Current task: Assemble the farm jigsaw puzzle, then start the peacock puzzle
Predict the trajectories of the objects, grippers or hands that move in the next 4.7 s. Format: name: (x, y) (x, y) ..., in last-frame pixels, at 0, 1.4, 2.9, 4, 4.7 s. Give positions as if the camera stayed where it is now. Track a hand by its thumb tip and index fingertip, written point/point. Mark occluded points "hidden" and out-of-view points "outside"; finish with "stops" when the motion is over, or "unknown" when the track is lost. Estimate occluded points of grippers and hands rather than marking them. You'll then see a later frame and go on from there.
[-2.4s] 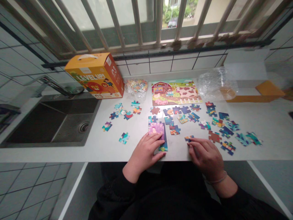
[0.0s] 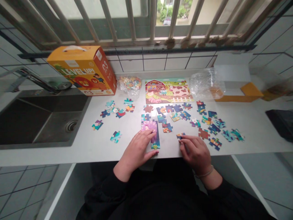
yellow-green leafy corner piece: (175, 117) (175, 117) (157, 156) (155, 157) (153, 155)
left hand: (156, 151)/(157, 134) (156, 150)/(155, 133) (156, 164)/(157, 155) (154, 161)/(155, 157) (156, 140)/(158, 137)
right hand: (182, 144)/(180, 142) (182, 133)/(182, 130) (161, 161)/(159, 151) (161, 161)/(159, 159) (159, 159)/(156, 154)

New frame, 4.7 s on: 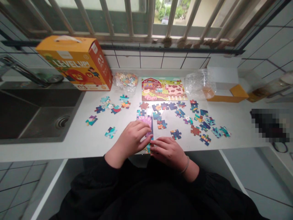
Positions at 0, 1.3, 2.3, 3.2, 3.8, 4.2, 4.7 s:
partly assembled purple puzzle section: (146, 125) (143, 114) stops
yellow-green leafy corner piece: (147, 150) hidden (149, 135) stops
left hand: (150, 135)/(153, 133) (147, 143)/(150, 135) (145, 139)/(145, 135) (143, 140)/(143, 141) (144, 143)/(143, 147) stops
right hand: (153, 154)/(150, 149) (151, 141)/(148, 137) (205, 128)/(208, 126) (207, 138)/(207, 132) (201, 139)/(204, 136) (182, 138)/(187, 145) (178, 139)/(181, 147)

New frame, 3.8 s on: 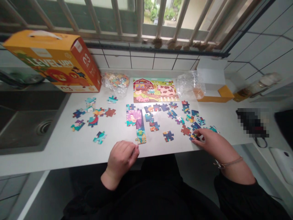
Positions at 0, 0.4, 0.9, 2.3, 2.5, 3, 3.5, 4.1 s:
orange, teal and brown puzzle piece: (190, 119) (190, 119) (190, 119) hidden (190, 118) (193, 118) (195, 118) (163, 137)
left hand: (136, 147)/(135, 152) (136, 147)/(135, 153) (136, 148)/(135, 154) (138, 148)/(140, 147) (138, 148)/(139, 148) stops
right hand: (194, 140)/(195, 137) (175, 140)/(179, 147) (170, 142)/(174, 150) (175, 124)/(177, 122) (189, 120)/(189, 117) (190, 119)/(193, 118) (192, 120)/(194, 116) (167, 138)/(163, 132)

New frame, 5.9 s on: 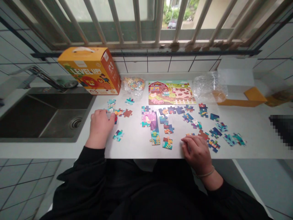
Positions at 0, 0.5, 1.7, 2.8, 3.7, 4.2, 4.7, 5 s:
white and teal puzzle piece: (111, 110) (113, 109) (147, 140) stops
light blue puzzle piece: (112, 102) (112, 102) (112, 102) (112, 102) (114, 102) (116, 102) (145, 128) (148, 130)
left hand: (114, 114)/(109, 112) (117, 109)/(111, 110) (147, 144)/(151, 137) (149, 151)/(154, 146) unknown

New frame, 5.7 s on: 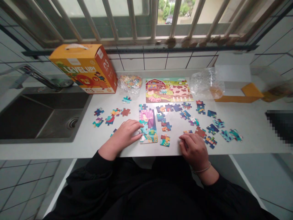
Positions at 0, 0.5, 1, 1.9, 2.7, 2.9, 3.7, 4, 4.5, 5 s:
light blue puzzle piece: (144, 130) (144, 129) (144, 129) (134, 136) (130, 124) stops
teal puzzle piece: (127, 100) (127, 100) (127, 100) (127, 100) (127, 100) (127, 100) (124, 102) (125, 104) (142, 123) (143, 125)
left hand: (142, 134)/(144, 129) (141, 134)/(144, 127) (144, 135)/(145, 126) (136, 142)/(135, 133) (127, 108)/(124, 106) (129, 103)/(123, 101) (127, 107)/(122, 102) (127, 105)/(121, 104) (141, 127)/(139, 123) (141, 129)/(142, 127)

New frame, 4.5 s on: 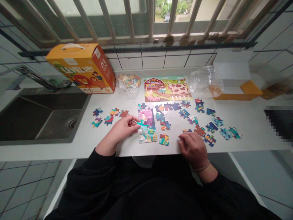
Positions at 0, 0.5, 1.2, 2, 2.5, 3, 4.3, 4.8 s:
light blue puzzle piece: (129, 124) (129, 124) (129, 124) (131, 125) (136, 130) (137, 129) stops
teal puzzle piece: (141, 123) (143, 124) (143, 127) stops
left hand: (140, 127)/(138, 123) (140, 129)/(141, 126) (148, 139)/(149, 131) (130, 129)/(129, 123) (133, 134)/(136, 130) (137, 138)/(141, 132) stops

